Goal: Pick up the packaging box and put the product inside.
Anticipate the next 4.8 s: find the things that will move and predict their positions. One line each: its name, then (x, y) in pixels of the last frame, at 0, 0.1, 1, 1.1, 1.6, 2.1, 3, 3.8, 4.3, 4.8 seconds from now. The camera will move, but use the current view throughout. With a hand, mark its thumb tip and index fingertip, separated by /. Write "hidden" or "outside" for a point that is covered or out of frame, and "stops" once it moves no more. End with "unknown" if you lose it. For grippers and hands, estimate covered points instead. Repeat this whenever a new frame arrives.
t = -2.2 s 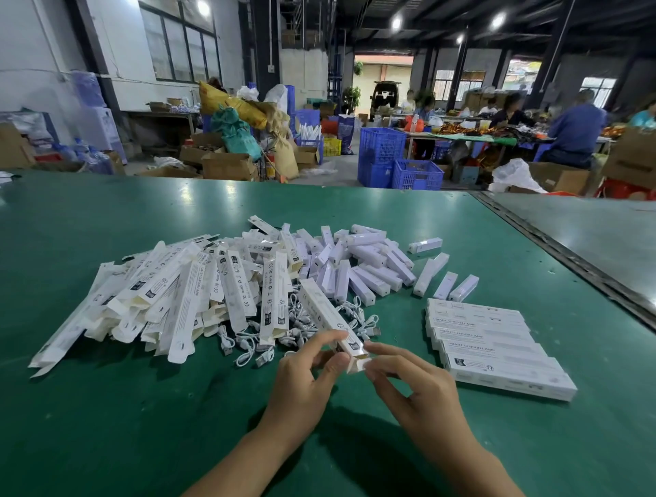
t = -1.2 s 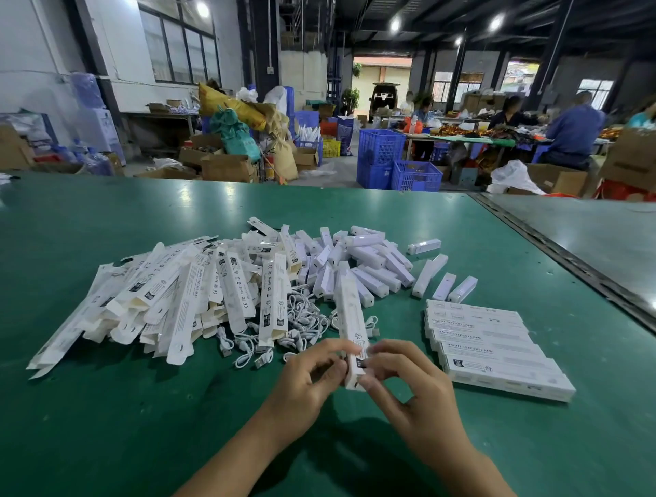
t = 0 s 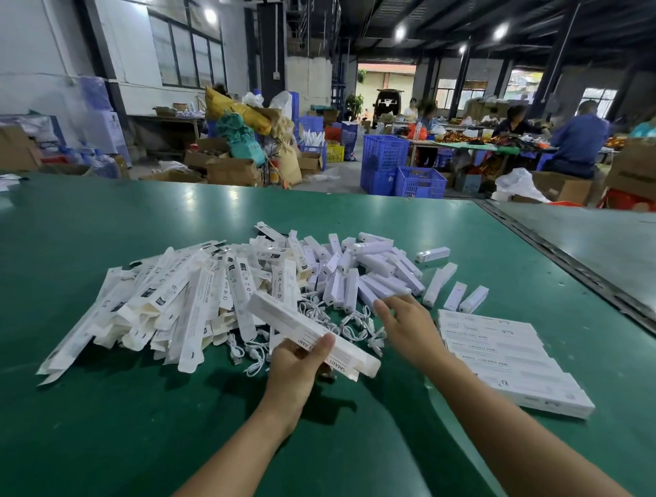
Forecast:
long white packaging box: (313, 334) (306, 331) (279, 330) (279, 332) (274, 333) (283, 331) (296, 332) (304, 333) (295, 330) (294, 331)
small white bar lamp: (368, 294) (368, 294) (371, 323) (368, 330) (372, 357) (373, 366) (366, 348) hidden hidden hidden
coiled white USB cable: (377, 342) (377, 342) (377, 342) (377, 342) (377, 342) (377, 342) (377, 342) (377, 342) (375, 355) (375, 365)
left hand: (333, 336)/(333, 337) (328, 331)/(328, 333) (300, 319)/(302, 326) (299, 320)/(303, 325) (300, 324)/(303, 324) (316, 333)/(312, 333) (334, 344)/(334, 335) (336, 343)/(332, 344) (328, 338)/(326, 345) (327, 340)/(320, 345)
right hand: (376, 300)/(373, 306) (375, 303)/(372, 308) (404, 309)/(399, 307) (401, 321)/(389, 333) (398, 347)/(398, 386) (393, 350)/(400, 390) (373, 367)/(370, 360) (379, 361)/(369, 359) (370, 359)/(374, 354) (371, 363)/(365, 352)

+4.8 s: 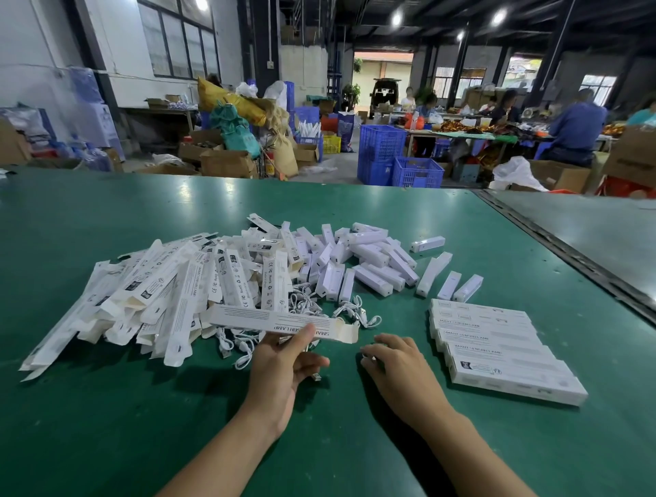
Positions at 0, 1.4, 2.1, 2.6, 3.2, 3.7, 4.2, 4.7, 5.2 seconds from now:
long white packaging box: (282, 323) (298, 328) (295, 325) (322, 334) (340, 326) (336, 326) (337, 324) stops
left hand: (316, 331)/(309, 337) (339, 344)/(331, 339) (329, 341)/(323, 342) (347, 351)/(340, 353) (359, 364)/(345, 320) (340, 349)/(341, 319) (334, 345)/(340, 317) (343, 355)/(340, 329) (339, 348)/(340, 322)
right hand: (363, 354)/(357, 344) (357, 358)/(373, 325) (362, 361)/(364, 349) (354, 376)/(365, 386) (360, 366)/(375, 373) (367, 375)/(364, 361) (348, 366)/(347, 353) (346, 365)/(347, 347) (357, 360)/(353, 349)

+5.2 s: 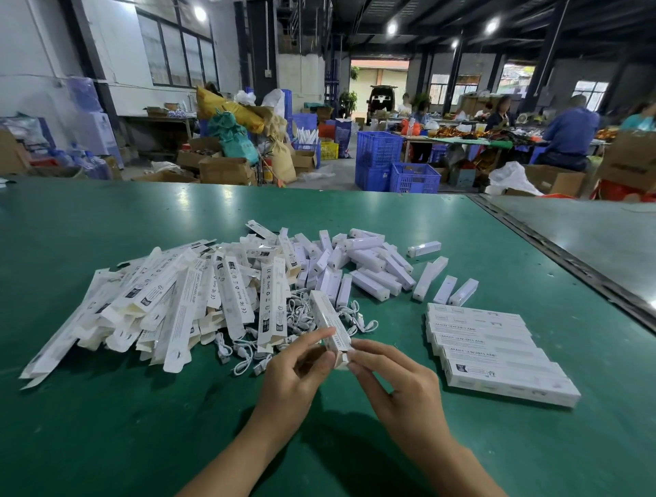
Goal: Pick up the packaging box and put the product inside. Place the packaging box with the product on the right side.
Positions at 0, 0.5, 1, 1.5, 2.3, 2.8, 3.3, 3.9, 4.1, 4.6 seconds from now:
long white packaging box: (331, 326) (333, 330) (342, 330) (365, 329) (520, 395) (523, 408) stops
long white packaging box: (273, 301) (273, 301) (273, 301) (273, 301) (273, 301) (273, 301) (273, 302) (276, 301) (294, 296) (387, 342)
left hand: (336, 353)/(337, 328) (344, 365)/(346, 337) (345, 368)/(348, 339) (354, 368)/(358, 340) (336, 370)/(325, 319) (337, 371)/(325, 320) (289, 341)/(287, 317) (290, 340)/(278, 323) (292, 334)/(287, 312) (341, 373)/(344, 368)
right hand: (354, 365)/(350, 354) (356, 369)/(359, 364) (348, 368)/(362, 360) (338, 363)/(327, 389) (447, 356)/(431, 369) (440, 366)/(409, 367) (436, 367)/(416, 373) (399, 350)/(392, 367) (387, 349)/(381, 366) (385, 338)/(368, 335)

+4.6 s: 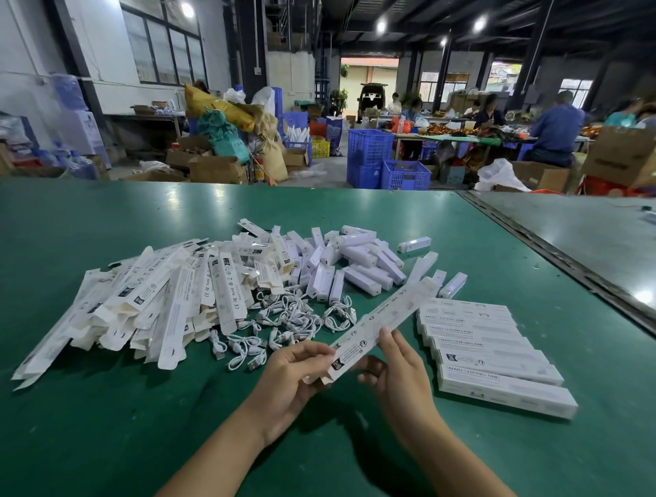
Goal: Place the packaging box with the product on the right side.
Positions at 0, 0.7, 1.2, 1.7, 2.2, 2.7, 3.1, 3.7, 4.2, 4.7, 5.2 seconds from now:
long white packaging box: (375, 328) (352, 369) (355, 380) (363, 368) (350, 336) (333, 325) (333, 328) (317, 320) (321, 317) (317, 316) (324, 317)
left hand: (333, 364)/(337, 359) (359, 386)/(362, 376) (358, 390)/(364, 382) (349, 361)/(367, 362) (336, 353)/(342, 338) (333, 349)/(328, 318) (338, 362)/(340, 321) (336, 357)/(333, 322) (328, 349)/(339, 322) (327, 352)/(337, 326) (343, 370)/(344, 337)
right hand: (376, 329)/(360, 327) (351, 342)/(347, 347) (376, 330)/(364, 341) (388, 324)/(372, 338) (377, 336)/(385, 314) (335, 372)/(333, 350) (347, 361)/(351, 351) (343, 375)/(331, 356) (345, 354)/(351, 340) (349, 355)/(344, 351) (343, 364)/(343, 351)

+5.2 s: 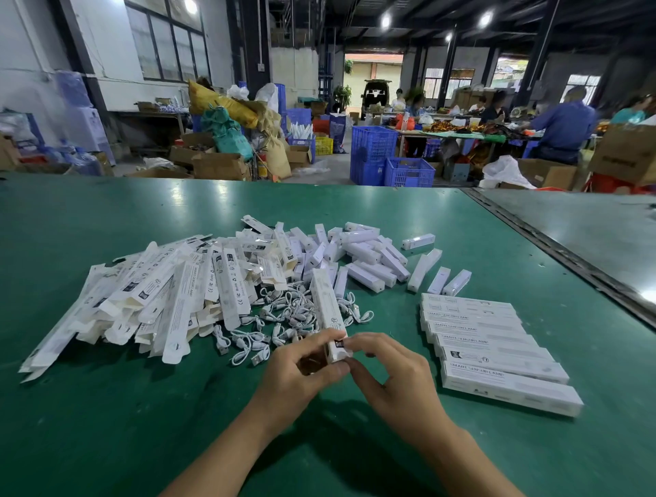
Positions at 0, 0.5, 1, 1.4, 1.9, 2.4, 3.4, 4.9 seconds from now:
long white packaging box: (328, 313) (339, 316) (334, 328) (305, 327) (247, 307) (250, 305) (249, 307) (261, 315)
small white bar lamp: hidden hidden hidden hidden hidden hidden (359, 293) (344, 333)
left hand: (347, 366)/(348, 333) (341, 350)/(346, 334) (269, 311)/(310, 311) (341, 359)/(345, 351) (281, 308)/(280, 311) (277, 303)/(281, 317) (279, 303)/(283, 323) (303, 316)/(308, 323)
right hand: (347, 360)/(347, 347) (366, 365)/(350, 329) (364, 348)/(371, 319) (328, 369)/(337, 340) (330, 297)/(338, 284) (339, 294)/(346, 292) (383, 278)/(386, 273) (363, 330)/(364, 336)

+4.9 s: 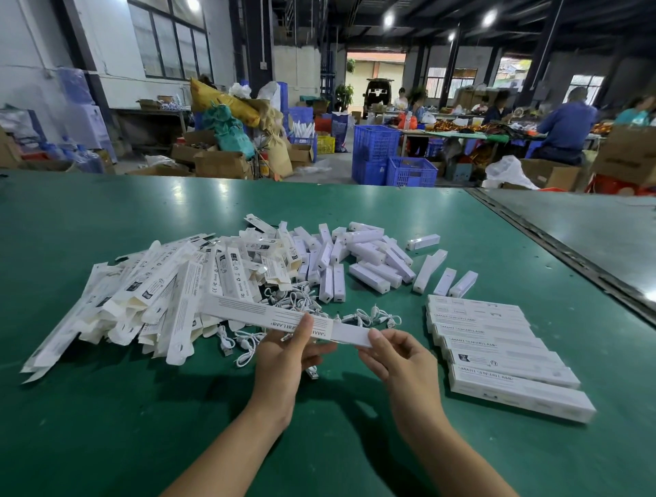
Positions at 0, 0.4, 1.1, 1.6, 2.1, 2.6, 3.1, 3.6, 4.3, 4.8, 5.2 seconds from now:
long white packaging box: (266, 317) (271, 319) (291, 323) (290, 324) (289, 323) (288, 322) (281, 323) (279, 324) (290, 327) stops
coiled white USB cable: (386, 319) (386, 319) (386, 319) (383, 317) (385, 333) (386, 352) (386, 343) (361, 337) (362, 343) stops
left hand: (310, 318)/(314, 325) (316, 320)/(318, 325) (333, 327)/(336, 334) (324, 326)/(319, 340) (325, 326)/(318, 337) (322, 325)/(315, 341) (316, 324)/(314, 341) (322, 326)/(323, 333) (337, 337)/(337, 332) stops
right hand: (371, 332)/(371, 339) (366, 329)/(348, 330) (400, 314)/(352, 304) (389, 323)/(387, 304) (380, 328)/(382, 332) (376, 355)/(377, 339) (379, 351)/(384, 327) (360, 352)/(368, 327) (364, 352)/(368, 335) (361, 350)/(365, 337) (363, 348)/(358, 341)

